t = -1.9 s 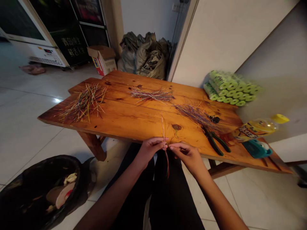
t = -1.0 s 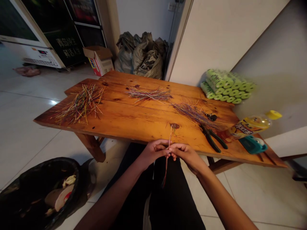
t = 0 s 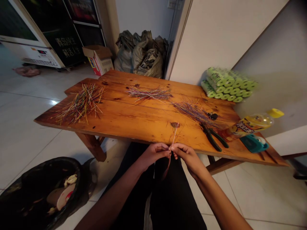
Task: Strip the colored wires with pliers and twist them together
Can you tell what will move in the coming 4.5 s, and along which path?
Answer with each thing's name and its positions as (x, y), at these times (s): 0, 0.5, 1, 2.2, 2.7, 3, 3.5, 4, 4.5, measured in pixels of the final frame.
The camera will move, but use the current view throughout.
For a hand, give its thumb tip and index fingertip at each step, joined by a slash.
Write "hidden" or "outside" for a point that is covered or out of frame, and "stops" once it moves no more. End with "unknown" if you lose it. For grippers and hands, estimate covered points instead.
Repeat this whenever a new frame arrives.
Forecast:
thin bundle of orange and red wires: (171, 151) (169, 158) (169, 155) (170, 153) (168, 151) (168, 150) (169, 153) (170, 157) (170, 154)
left hand: (171, 153)/(171, 151) (170, 161)/(169, 157) (169, 152)/(166, 152) (167, 150)/(170, 150) (168, 150)/(168, 150) (168, 149)/(169, 154) (169, 151)/(169, 156) (171, 155)/(170, 160) (170, 152)/(169, 158)
right hand: (171, 147)/(170, 152) (169, 159)/(170, 164) (170, 152)/(168, 156) (170, 154)/(169, 157) (171, 153)/(170, 155) (173, 155)/(172, 156) (177, 149)/(169, 156) (170, 161)/(172, 163) (174, 157)/(173, 157)

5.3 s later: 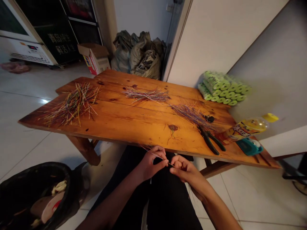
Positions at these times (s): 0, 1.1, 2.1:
right hand: (171, 166)/(173, 165) (178, 163)/(181, 160) (173, 167)/(172, 165)

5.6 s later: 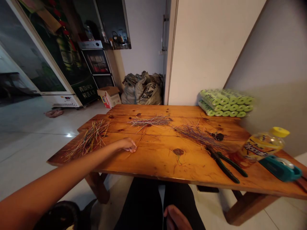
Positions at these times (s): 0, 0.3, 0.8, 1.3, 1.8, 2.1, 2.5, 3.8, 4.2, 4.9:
thin bundle of orange and red wires: (136, 148) (136, 150) (138, 148) (139, 144) (144, 149) (143, 150) stops
left hand: (138, 148)/(137, 149) (137, 151)/(136, 151) (137, 150)/(139, 150) (139, 147)/(141, 147) (145, 150)/(146, 153) (147, 150)/(145, 155) (146, 151)/(144, 156) stops

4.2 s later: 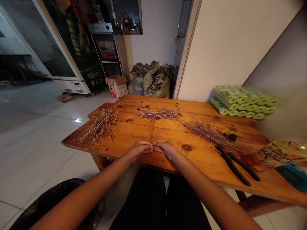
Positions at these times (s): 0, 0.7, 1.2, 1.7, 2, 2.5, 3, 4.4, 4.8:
thin bundle of orange and red wires: (153, 142) (153, 143) (153, 143) (153, 144) (152, 144) (152, 144) (152, 144) (158, 142) (161, 142)
left hand: (154, 145)/(154, 147) (154, 145)/(154, 147) (154, 146)/(154, 147) (154, 145)/(154, 147) (153, 145)/(155, 148) (153, 146)/(155, 149) (155, 147)/(155, 150) (154, 139)/(157, 137) (160, 140)/(157, 129)
right hand: (153, 144)/(154, 144) (153, 144)/(154, 145) (153, 144)/(154, 145) (153, 145)/(154, 145) (153, 144)/(154, 145) (152, 145)/(153, 146) (151, 146)/(152, 147) (159, 141)/(157, 144) (160, 138)/(158, 140)

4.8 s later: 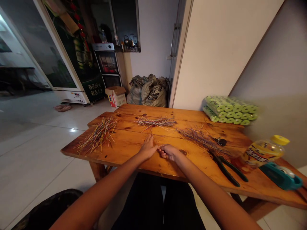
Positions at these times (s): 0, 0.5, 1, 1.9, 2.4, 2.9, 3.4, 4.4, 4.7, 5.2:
thin bundle of orange and red wires: (158, 148) (158, 147) (158, 146) (185, 152) (214, 179) (185, 176) (179, 181) (169, 184) (167, 187) (165, 178)
loose orange wire strand: hidden hidden (150, 132) (148, 131) (145, 131) (144, 140) stops
left hand: (157, 146)/(154, 136) (161, 143)/(156, 135) (158, 145)/(151, 132) (150, 134)/(147, 130) (146, 132)/(143, 127) (175, 165)/(180, 166) (177, 174)/(178, 174) (165, 163)/(168, 170) (163, 162)/(163, 172) (167, 166)/(173, 176)

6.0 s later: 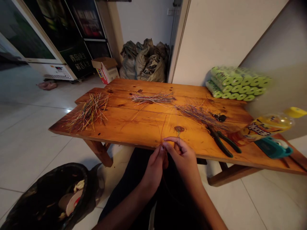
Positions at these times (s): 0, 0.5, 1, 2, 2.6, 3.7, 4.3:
thin bundle of orange and red wires: (163, 151) (163, 150) (162, 147) (175, 150) (177, 152) (156, 151) (155, 151)
left hand: (164, 147)/(166, 155) (165, 148)/(172, 157) (165, 147)/(165, 156) (177, 157)/(182, 164) (164, 148)/(169, 146) (154, 146)/(154, 148) (152, 146)/(152, 148)
right hand: (166, 143)/(165, 142) (188, 127)/(183, 130) (170, 139)/(164, 136) (181, 136)/(175, 141) (178, 142)/(174, 148) (172, 152)/(173, 142) (168, 148)/(165, 146)

